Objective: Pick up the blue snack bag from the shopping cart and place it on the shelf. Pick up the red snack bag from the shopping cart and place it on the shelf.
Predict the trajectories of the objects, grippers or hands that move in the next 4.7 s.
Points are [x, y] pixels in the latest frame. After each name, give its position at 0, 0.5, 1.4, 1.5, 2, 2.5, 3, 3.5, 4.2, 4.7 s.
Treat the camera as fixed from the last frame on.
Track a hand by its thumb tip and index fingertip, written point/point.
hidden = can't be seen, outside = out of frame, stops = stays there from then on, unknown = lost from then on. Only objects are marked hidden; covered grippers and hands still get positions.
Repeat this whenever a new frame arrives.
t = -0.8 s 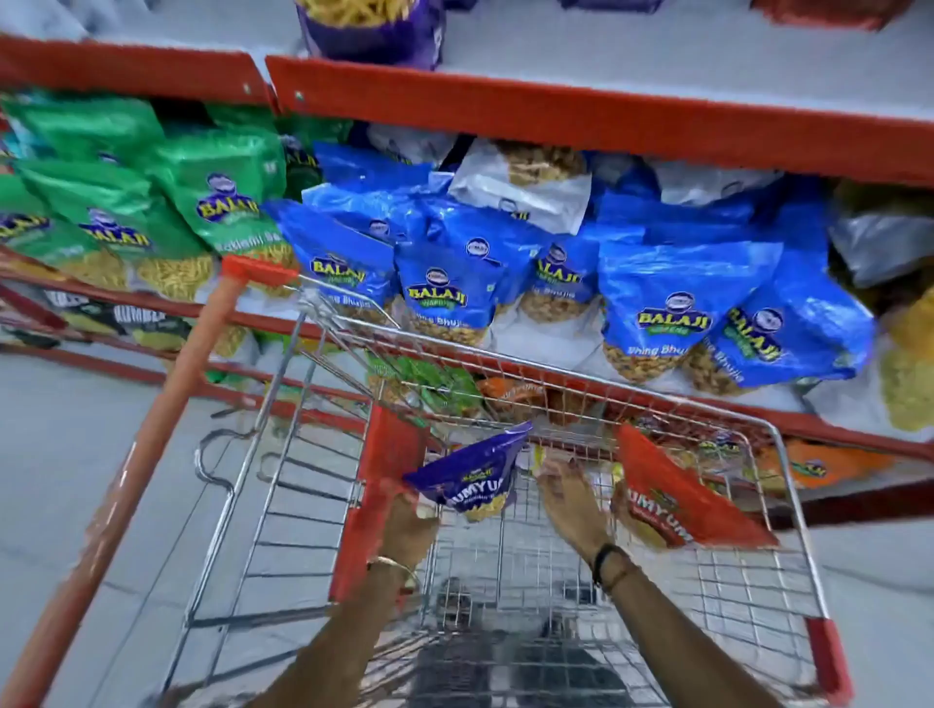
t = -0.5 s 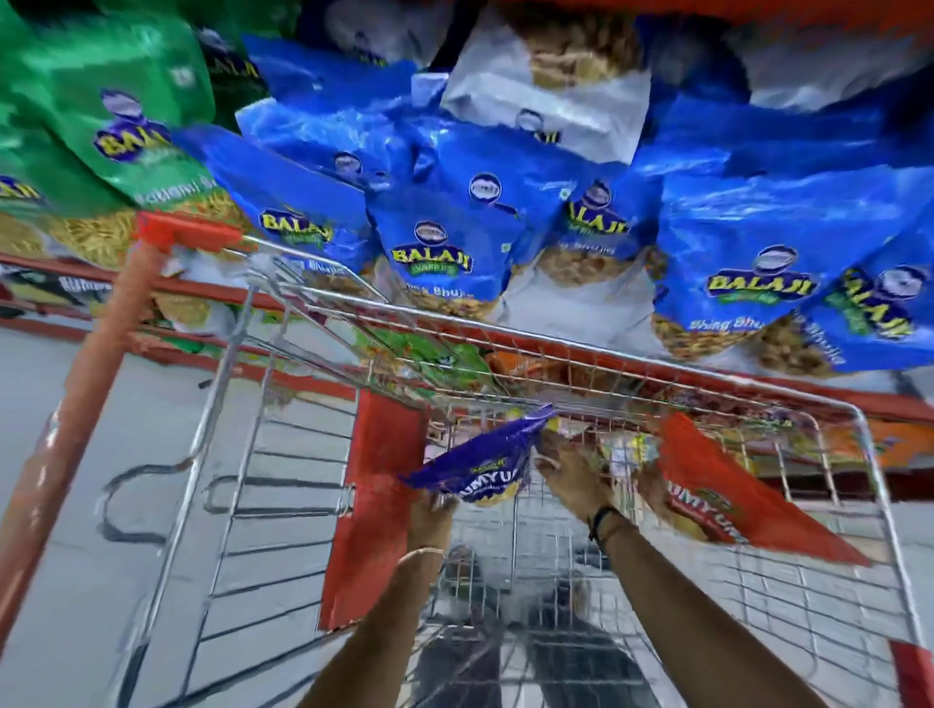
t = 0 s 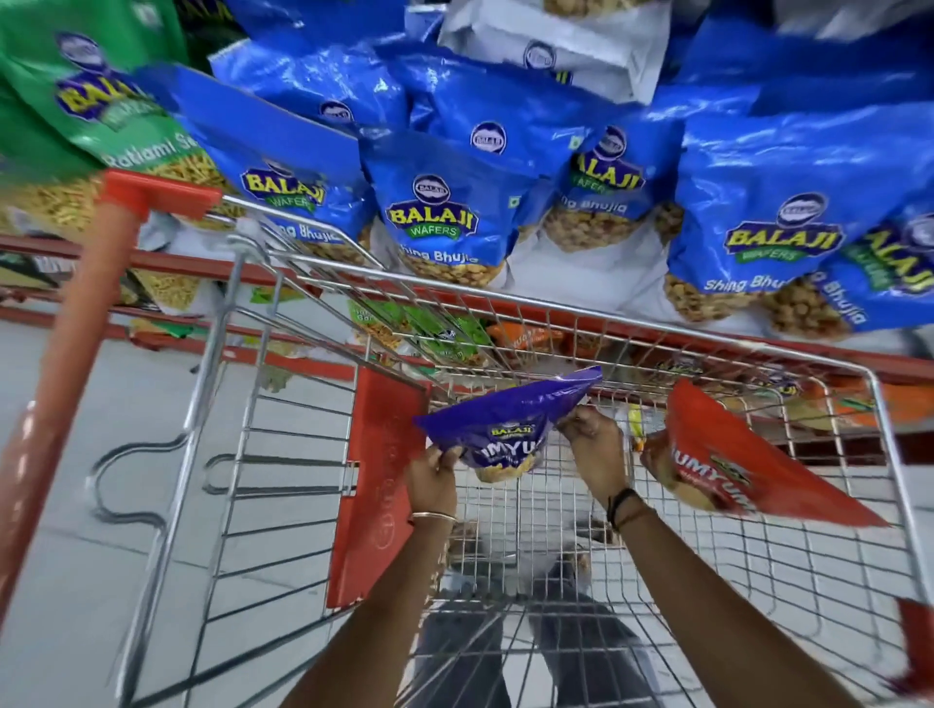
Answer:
purple-blue Numyums snack bag: [504, 429] [634, 306] hidden hidden hidden hidden hidden hidden hidden hidden
red Numyums snack bag: [730, 472] [730, 472] [730, 472] [730, 472] [730, 472] [730, 472] [730, 472] [730, 472] [772, 481] outside
left hand: [455, 447]/[463, 458] [484, 309]/[483, 354] unknown
right hand: [567, 427]/[555, 426] [762, 350]/[768, 373] unknown

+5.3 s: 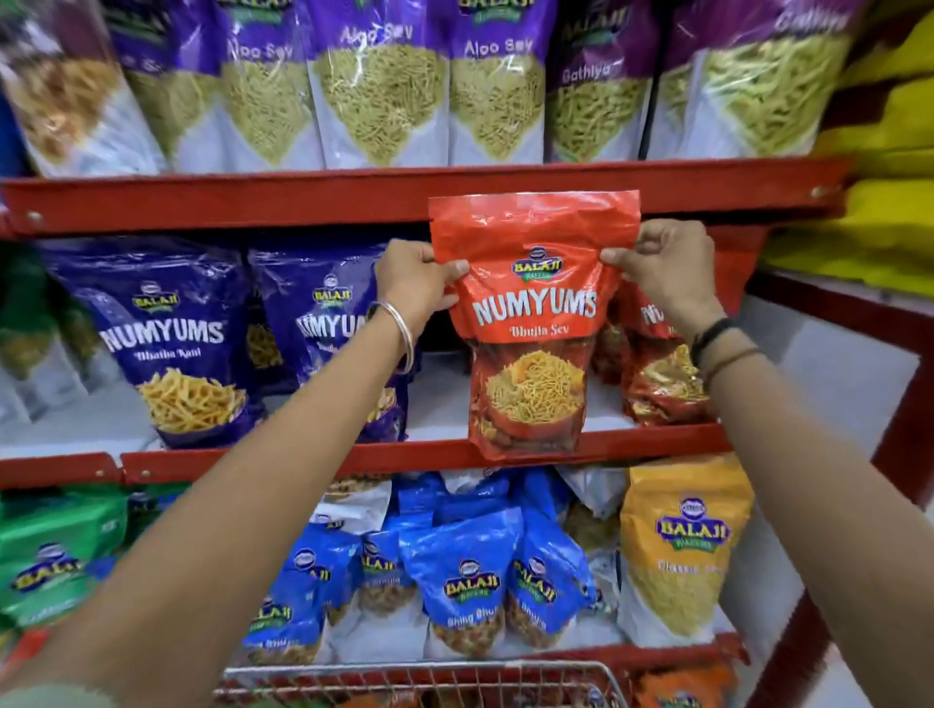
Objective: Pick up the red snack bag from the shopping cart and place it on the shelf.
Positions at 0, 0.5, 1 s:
red Numyums snack bag: [533, 318] [514, 316] [515, 315]
left hand: [466, 265]/[462, 268] [456, 277]/[449, 274] [469, 339]/[464, 317]
right hand: [598, 251]/[607, 253] [578, 276]/[585, 266] [579, 332]/[559, 348]

